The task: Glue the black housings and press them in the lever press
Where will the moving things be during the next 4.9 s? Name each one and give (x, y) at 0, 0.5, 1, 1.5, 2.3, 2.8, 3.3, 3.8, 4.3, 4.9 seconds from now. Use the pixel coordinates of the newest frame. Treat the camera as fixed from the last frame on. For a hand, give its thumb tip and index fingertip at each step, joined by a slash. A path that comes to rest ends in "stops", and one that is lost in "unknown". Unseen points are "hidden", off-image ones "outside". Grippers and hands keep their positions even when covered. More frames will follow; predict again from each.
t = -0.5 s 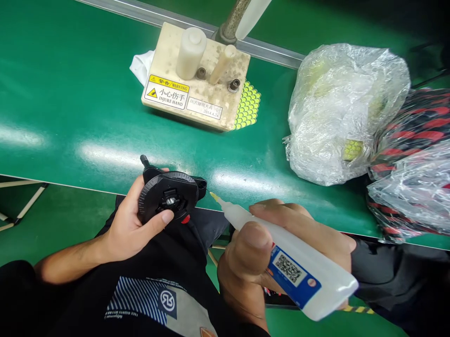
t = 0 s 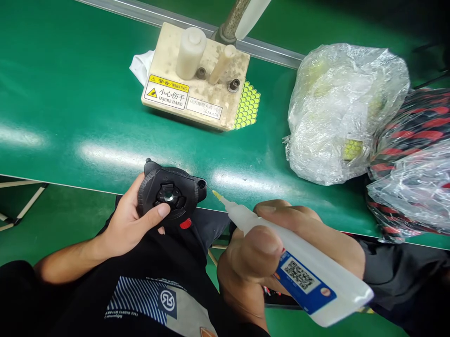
black round housing with red button: (169, 194) (172, 195) (188, 155) (181, 150) (183, 150) (184, 154) (185, 161) (188, 154) (159, 35) (193, 30)
white glue bottle: hidden (276, 244) (294, 177) (303, 175) stops
left hand: (170, 205)/(168, 182) (175, 205)/(170, 180) (195, 157)/(197, 147) (188, 149)/(190, 143) (191, 148)/(195, 141) (191, 153)/(195, 144) (189, 167)/(193, 155) (190, 159)/(195, 131) (158, 14)/outside (202, 20)/outside

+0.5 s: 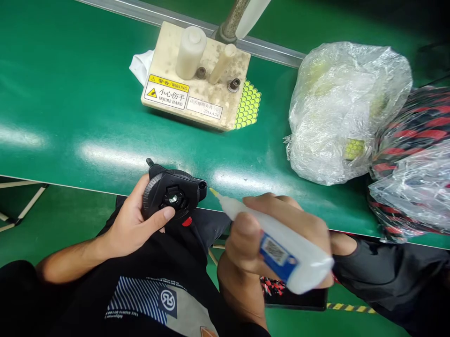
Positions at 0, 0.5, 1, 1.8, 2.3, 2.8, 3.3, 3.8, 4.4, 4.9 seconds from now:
black round housing with red button: (173, 195) (189, 155) (182, 150) (184, 150) (184, 154) (186, 161) (189, 154) (159, 34) (194, 28) (195, 32)
white glue bottle: (278, 245) (294, 177) (304, 175) stops
left hand: (176, 206)/(171, 180) (195, 157)/(198, 146) (189, 149)/(191, 143) (191, 148)/(195, 141) (192, 153)/(196, 143) (190, 167)/(194, 155) (191, 159)/(196, 131) (158, 13)/outside (203, 18)/outside (202, 28)/outside
right hand: (262, 213)/(255, 201) (312, 170)/(294, 175) (266, 146)/(250, 140) (240, 161)/(240, 156) (210, 174)/(217, 172) (203, 177)/(210, 177) (208, 171)/(208, 178) (209, 173)/(198, 170) (280, 163)/(320, 138) unknown

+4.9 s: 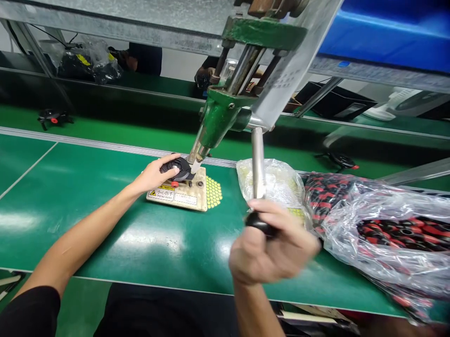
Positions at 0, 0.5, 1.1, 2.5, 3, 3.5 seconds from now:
black round housing with red button: (177, 169) (178, 170) (178, 169) (173, 166) (179, 170) (123, 134)
metal press lever with black knob: (259, 192) (254, 191) (249, 190) (255, 174) stops
left hand: (180, 171)/(180, 157) (179, 171)/(180, 156) (180, 171)/(180, 156) (178, 167)/(172, 153) (169, 169)/(168, 151) (123, 130)/(119, 119)

